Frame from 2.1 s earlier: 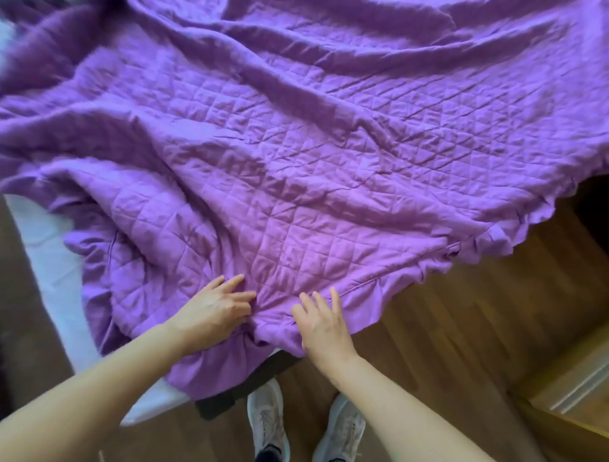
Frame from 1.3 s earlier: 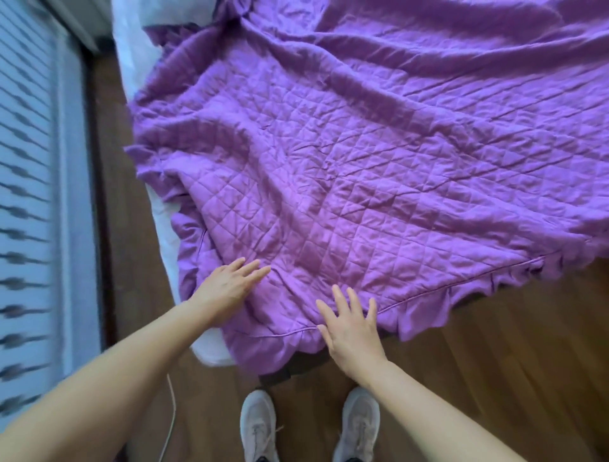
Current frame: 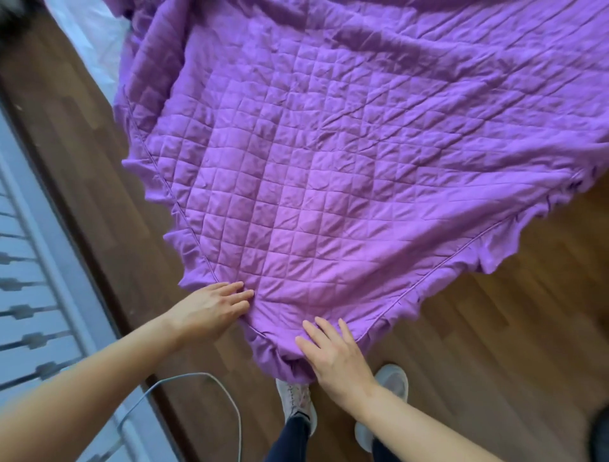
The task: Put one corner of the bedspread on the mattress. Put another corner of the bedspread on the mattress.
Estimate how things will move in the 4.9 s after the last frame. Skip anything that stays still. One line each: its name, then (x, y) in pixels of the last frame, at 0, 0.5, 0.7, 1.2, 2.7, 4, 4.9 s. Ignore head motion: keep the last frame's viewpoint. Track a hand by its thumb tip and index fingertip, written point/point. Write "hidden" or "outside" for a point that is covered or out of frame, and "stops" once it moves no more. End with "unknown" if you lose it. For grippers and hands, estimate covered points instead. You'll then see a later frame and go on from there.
purple quilted bedspread: (352, 124) (375, 125) (364, 128) (381, 130) (433, 58) stops
left hand: (234, 317)/(239, 313) (321, 262)/(335, 238) (326, 298)/(329, 267) (336, 362)/(343, 330) (320, 334)/(320, 298) outside outside
right hand: (316, 355)/(303, 346) (353, 263)/(361, 233) (355, 301)/(367, 265) (422, 310)/(414, 284) (384, 325)/(370, 295) (149, 281)/(175, 219) outside

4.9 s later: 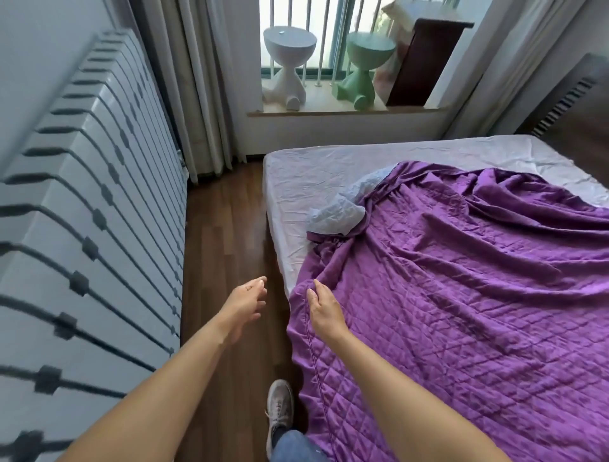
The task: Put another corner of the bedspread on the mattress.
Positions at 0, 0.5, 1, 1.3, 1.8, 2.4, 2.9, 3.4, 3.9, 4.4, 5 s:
left hand: (260, 280)/(265, 275) (242, 221)/(246, 223) (224, 153)/(227, 159) (222, 126)/(226, 132) (240, 83)/(243, 91) (260, 64)/(262, 71) (277, 41)/(281, 49) (327, 51)/(330, 59) (370, 53)/(371, 62) (399, 51)/(400, 59) (443, 70)/(442, 79)
right hand: (308, 288)/(313, 278) (297, 221)/(296, 224) (271, 156)/(267, 159) (263, 130)/(260, 135) (270, 92)/(271, 102) (280, 71)/(286, 80) (290, 57)/(295, 66) (334, 61)/(337, 71) (376, 60)/(373, 56) (394, 60)/(391, 58) (438, 87)/(437, 97)

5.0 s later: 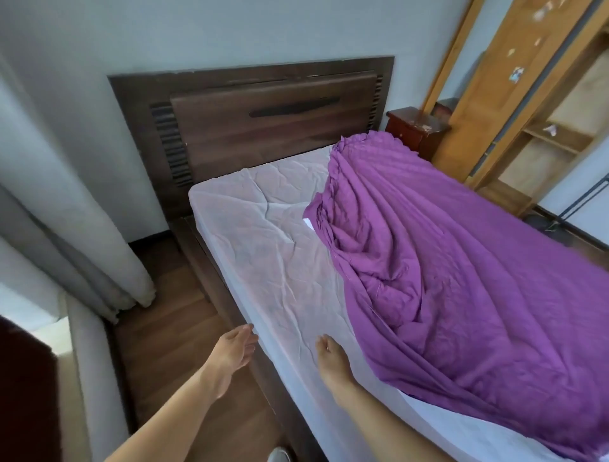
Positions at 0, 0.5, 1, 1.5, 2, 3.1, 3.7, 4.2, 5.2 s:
purple quilted bedspread: (466, 281) (466, 281) (466, 281) (466, 281) (409, 236) (394, 240) (358, 229) (346, 225) (359, 224)
left hand: (248, 327)/(252, 326) (226, 243)/(233, 247) (235, 208)/(241, 213) (278, 205)/(281, 208) (294, 206)/(296, 208) (281, 206)/(284, 208) (235, 209)/(249, 197) (212, 216)/(218, 201) (241, 192)/(241, 194)
right hand: (320, 339)/(321, 338) (287, 262)/(293, 264) (285, 230)/(292, 233) (318, 224)/(323, 226) (317, 224)/(318, 222) (294, 222)/(300, 219) (257, 219)/(262, 220) (259, 204)/(266, 199) (266, 208)/(266, 202)

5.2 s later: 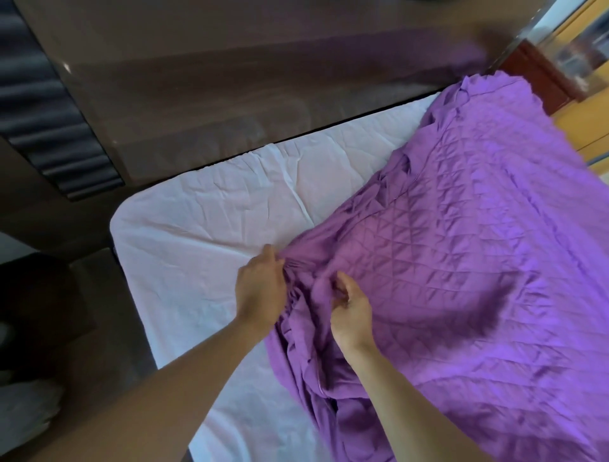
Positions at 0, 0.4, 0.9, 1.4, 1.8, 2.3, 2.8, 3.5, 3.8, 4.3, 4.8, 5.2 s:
purple quilted bedspread: (476, 286) (452, 264) (425, 242) (413, 225) (365, 211) (348, 203) (349, 208) (333, 216) (337, 225) (337, 242) (324, 241) (321, 232)
left hand: (275, 257)/(275, 263) (204, 248)/(208, 259) (176, 205)/(186, 211) (222, 237)/(213, 229) (153, 212)/(168, 168) (160, 245)/(155, 185) (120, 229)/(149, 171) (104, 232)/(119, 193) (158, 237)/(170, 209) (138, 244)/(89, 207) (121, 243)/(118, 228) (166, 269)/(179, 268)
right hand: (338, 304)/(335, 274) (299, 231)/(294, 196) (275, 211)/(262, 203) (265, 197)/(259, 196) (230, 185)/(222, 183) (225, 188)/(213, 183) (218, 203)/(223, 172) (186, 217)/(189, 186) (185, 223)/(186, 192) (175, 292)/(183, 268) (178, 241)/(174, 203) (209, 212)/(159, 186)

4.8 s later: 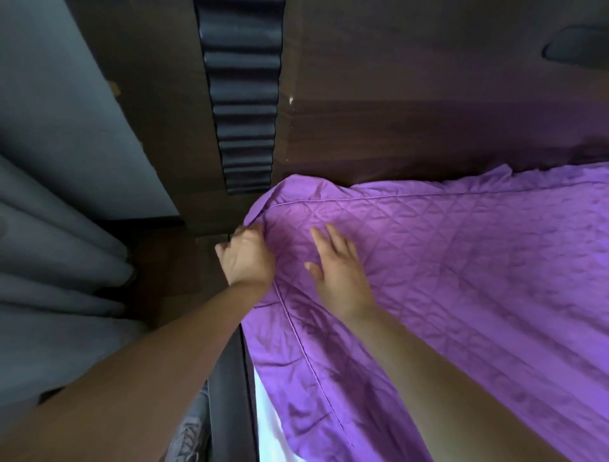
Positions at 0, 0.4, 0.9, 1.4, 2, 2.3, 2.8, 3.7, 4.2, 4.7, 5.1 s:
purple quilted bedspread: (471, 319) (462, 304) (472, 311) (487, 319) (489, 314) (486, 313) (504, 329) (535, 359) (518, 344) (474, 314) (453, 304)
left hand: (259, 245)/(258, 230) (291, 282)/(300, 285) (286, 288)/(302, 285) (299, 294)/(304, 286) (291, 267)/(293, 274) (269, 255)/(276, 264) (319, 337)/(328, 344) (343, 321)/(342, 314) (293, 275)/(299, 280) (224, 263)/(233, 270) (267, 275)/(271, 280)
right hand: (308, 260)/(314, 224) (339, 241)/(305, 205) (356, 289)/(341, 282) (362, 286)/(352, 276) (344, 246)/(349, 255) (333, 247)/(338, 254) (376, 318)/(369, 322) (376, 315)/(377, 317) (339, 257)/(334, 263) (289, 259)/(289, 266) (286, 233)/(269, 232)

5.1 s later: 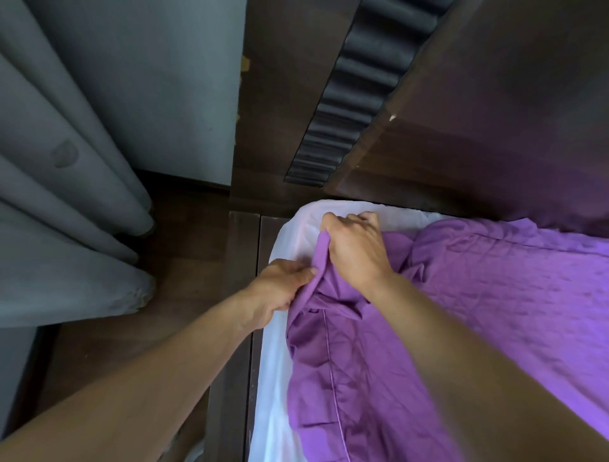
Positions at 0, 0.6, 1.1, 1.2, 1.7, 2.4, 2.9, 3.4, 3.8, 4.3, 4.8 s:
purple quilted bedspread: (495, 338) (503, 348) (506, 361) (513, 366) (526, 369) (479, 309) (434, 277) (394, 263) (385, 264) (383, 273) (431, 313)
left hand: (319, 268)/(320, 274) (298, 263)/(298, 275) (329, 326)/(322, 331) (325, 314)/(325, 313) (325, 274)/(329, 284) (258, 233)/(259, 228) (245, 247)/(247, 241) (244, 255)/(256, 239) (245, 270)/(259, 254) (256, 276)/(255, 274) (311, 214)/(297, 223)
right hand: (347, 235)/(329, 230) (358, 253)/(340, 257) (359, 314)/(346, 310) (372, 334)/(351, 320) (355, 259)/(335, 248) (319, 195)/(311, 180) (275, 219)/(282, 212) (260, 240)/(271, 220) (253, 241)/(256, 232) (243, 230)/(241, 222) (295, 270)/(318, 264)

